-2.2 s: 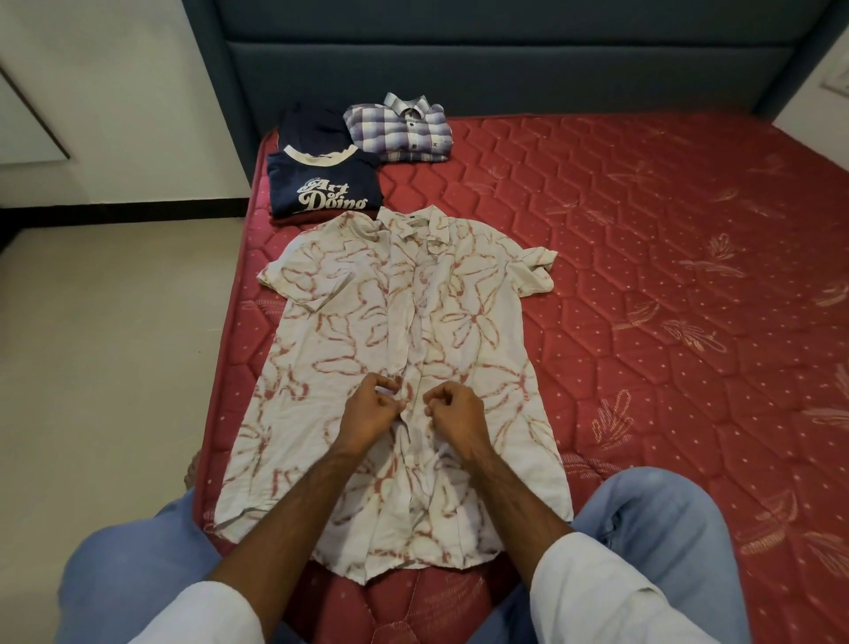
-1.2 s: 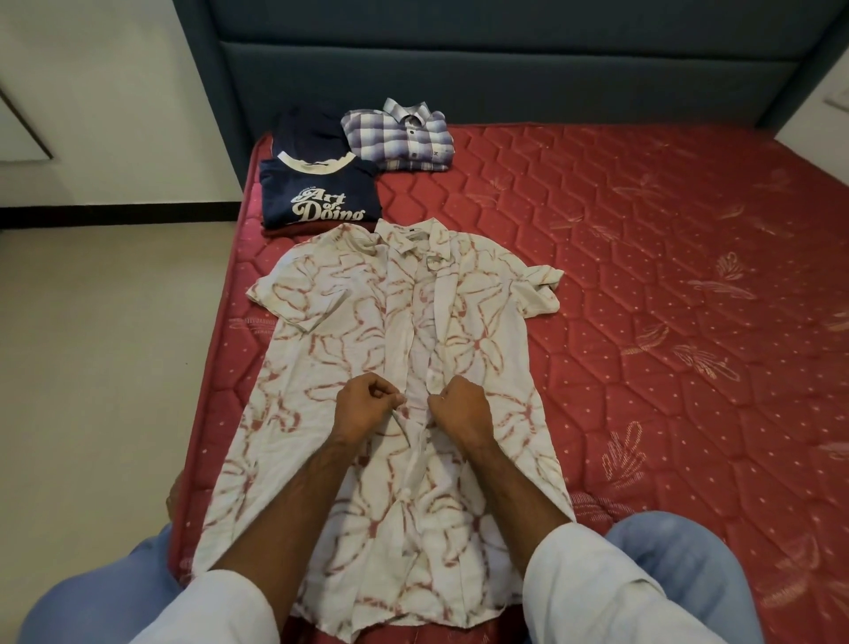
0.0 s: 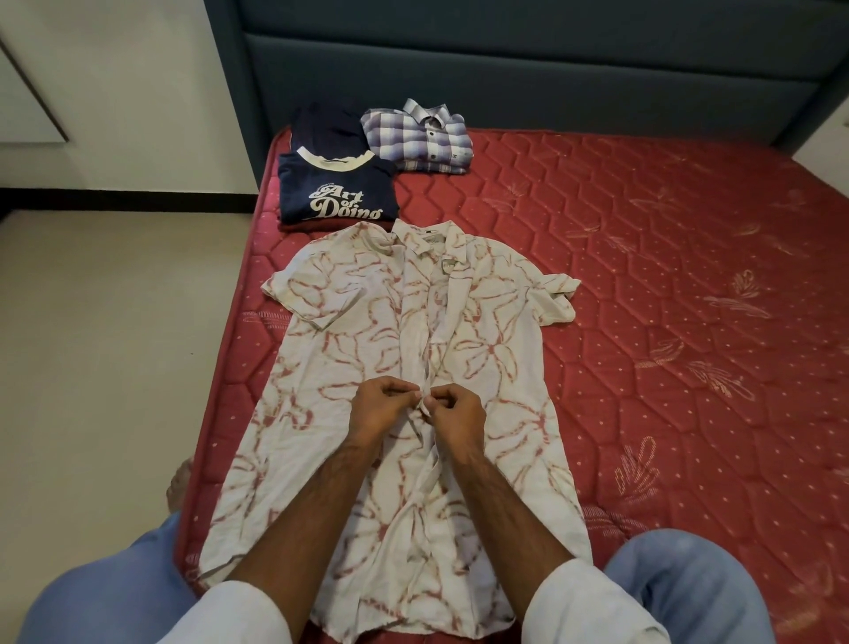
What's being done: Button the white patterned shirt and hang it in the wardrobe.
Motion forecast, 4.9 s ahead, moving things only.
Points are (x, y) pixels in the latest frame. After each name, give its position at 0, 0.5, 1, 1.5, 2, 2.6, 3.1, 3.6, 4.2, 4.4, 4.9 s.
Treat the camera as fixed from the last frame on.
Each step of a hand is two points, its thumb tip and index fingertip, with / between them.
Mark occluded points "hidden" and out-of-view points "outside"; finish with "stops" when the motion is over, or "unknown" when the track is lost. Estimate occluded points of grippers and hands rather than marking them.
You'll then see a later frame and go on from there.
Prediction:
left hand: (420, 397)/(418, 391) (415, 396)/(415, 390) (416, 397)/(414, 390) (416, 396)/(415, 390) (418, 386)/(415, 391) (412, 397)/(398, 386) (431, 389)/(421, 349) (426, 347)/(426, 343) (424, 342)/(418, 344) (424, 344)/(416, 340) (424, 347)/(426, 343)
right hand: (427, 400)/(427, 398) (422, 400)/(423, 397) (425, 402)/(425, 398) (425, 399)/(421, 394) (419, 397)/(423, 398) (424, 402)/(423, 403) (417, 359)/(430, 356) (422, 350)/(446, 353) (445, 342)/(450, 353) (433, 341)/(438, 347) (430, 349)/(431, 350)

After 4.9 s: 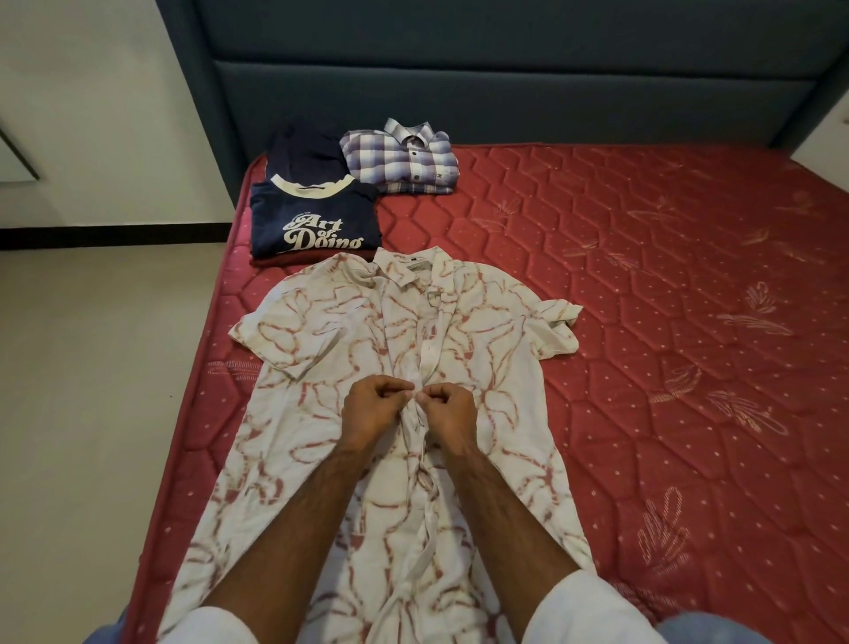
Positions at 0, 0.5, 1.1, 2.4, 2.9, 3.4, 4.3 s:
white shirt with red floral pattern: (406, 442) (407, 444) (404, 444) (411, 453) (406, 453) (404, 474) (405, 512)
left hand: (411, 394)/(413, 388) (407, 394)/(410, 389) (405, 393)/(408, 393) (313, 454)/(264, 436) (211, 468)/(193, 479) (212, 565)/(183, 537) outside
right hand: (418, 395)/(420, 395) (423, 398)/(417, 394) (409, 397)/(416, 396) (519, 447)/(570, 445) (583, 443)/(593, 456) (565, 552)/(560, 501) outside

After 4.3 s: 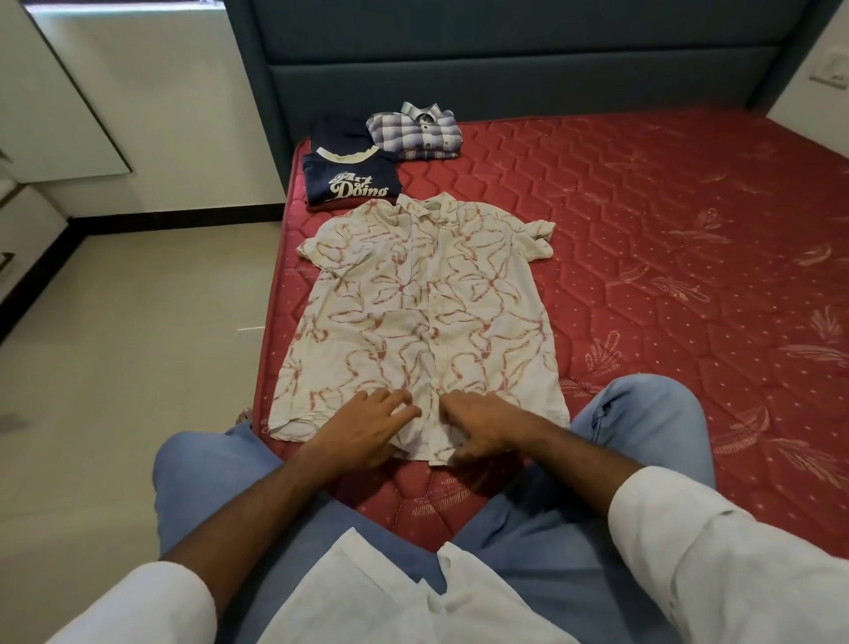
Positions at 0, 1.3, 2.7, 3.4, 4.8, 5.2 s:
white shirt with red floral pattern: (423, 316) (420, 324) (425, 347) stops
left hand: (401, 450)/(408, 413) (375, 477)/(379, 478) (441, 292)/(423, 271) (437, 272)/(434, 270) (431, 269)/(430, 266) (428, 270)/(428, 267)
right hand: (451, 462)/(447, 422) (442, 466)/(423, 457) (433, 264)/(448, 252) (445, 260)/(452, 269) (433, 271)/(435, 268) (430, 272)/(435, 272)

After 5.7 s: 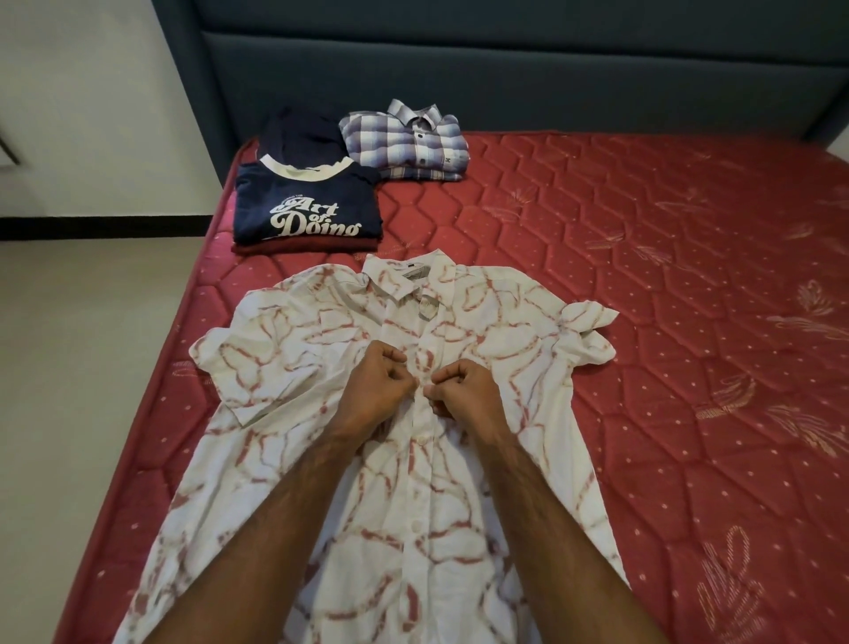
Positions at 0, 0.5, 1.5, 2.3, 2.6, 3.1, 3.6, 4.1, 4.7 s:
white shirt with red floral pattern: (403, 524) (405, 494) (406, 495) (406, 495) (406, 495) (406, 496) (405, 496) (406, 496) (413, 470)
left hand: (417, 380)/(404, 361) (386, 341)/(402, 323) (425, 331)/(424, 330) (422, 330)/(423, 327) (429, 324)/(426, 331) (418, 327)/(419, 324) (418, 330)/(412, 321) (411, 332)/(402, 322) (510, 318)/(496, 296)
right hand: (434, 390)/(438, 381) (414, 338)/(441, 326) (442, 329)/(440, 331) (442, 334)/(432, 327) (428, 333)/(428, 331) (421, 335)/(428, 334) (426, 331)/(427, 334) (431, 331)/(430, 336) (589, 313)/(593, 317)

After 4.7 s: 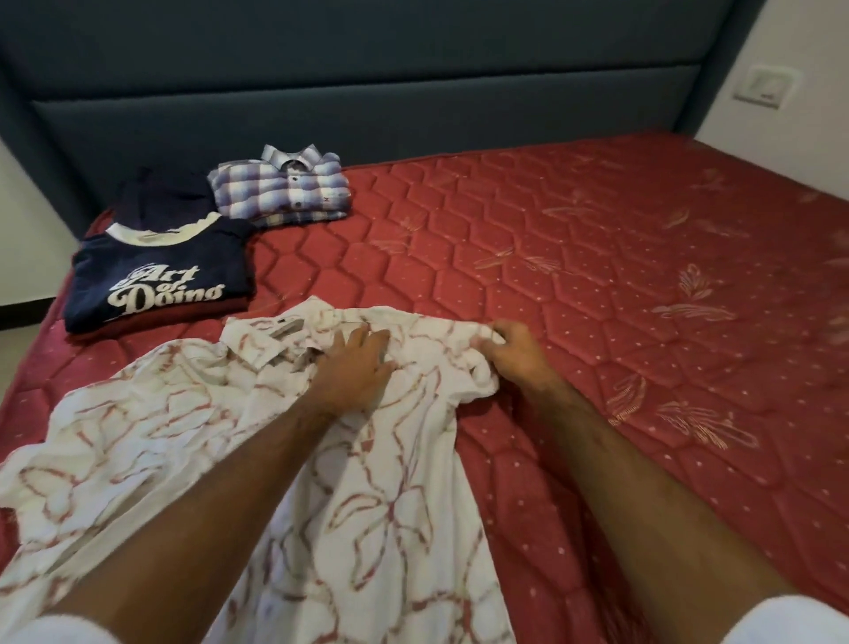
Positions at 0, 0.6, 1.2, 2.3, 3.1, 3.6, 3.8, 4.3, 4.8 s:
white shirt with red floral pattern: (285, 571) (289, 564) (302, 603) (281, 558) (266, 561) (262, 597) (246, 632) outside outside
left hand: (393, 362)/(383, 339) (385, 330)/(366, 298) (287, 418)/(290, 393) outside (41, 432)/(41, 407) outside/(23, 607) outside outside outside
right hand: (472, 343)/(477, 346) (514, 349)/(516, 341) (388, 435)/(378, 406) (235, 310)/(223, 305) (231, 318)/(238, 292) (441, 544)/(489, 471) outside/(522, 571) outside outside

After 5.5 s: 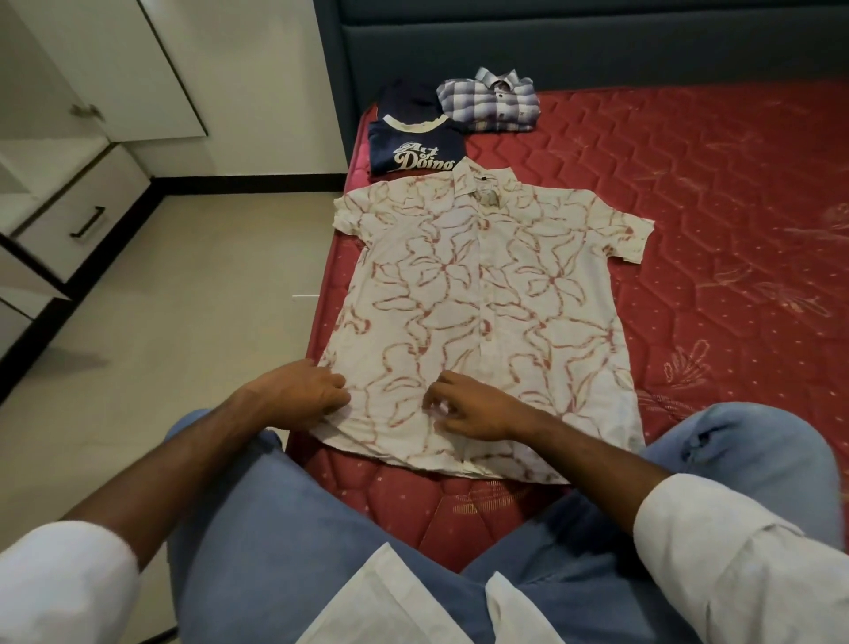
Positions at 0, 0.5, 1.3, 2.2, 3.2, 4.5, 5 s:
white shirt with red floral pattern: (480, 315) (475, 339) (475, 339) (475, 339) hidden hidden hidden
left hand: (333, 413)/(334, 404) (416, 294)/(416, 279) (391, 192)/(401, 191) outside outside outside outside
right hand: (436, 422)/(426, 407) (448, 282)/(464, 252) (425, 217)/(455, 206) outside outside outside outside

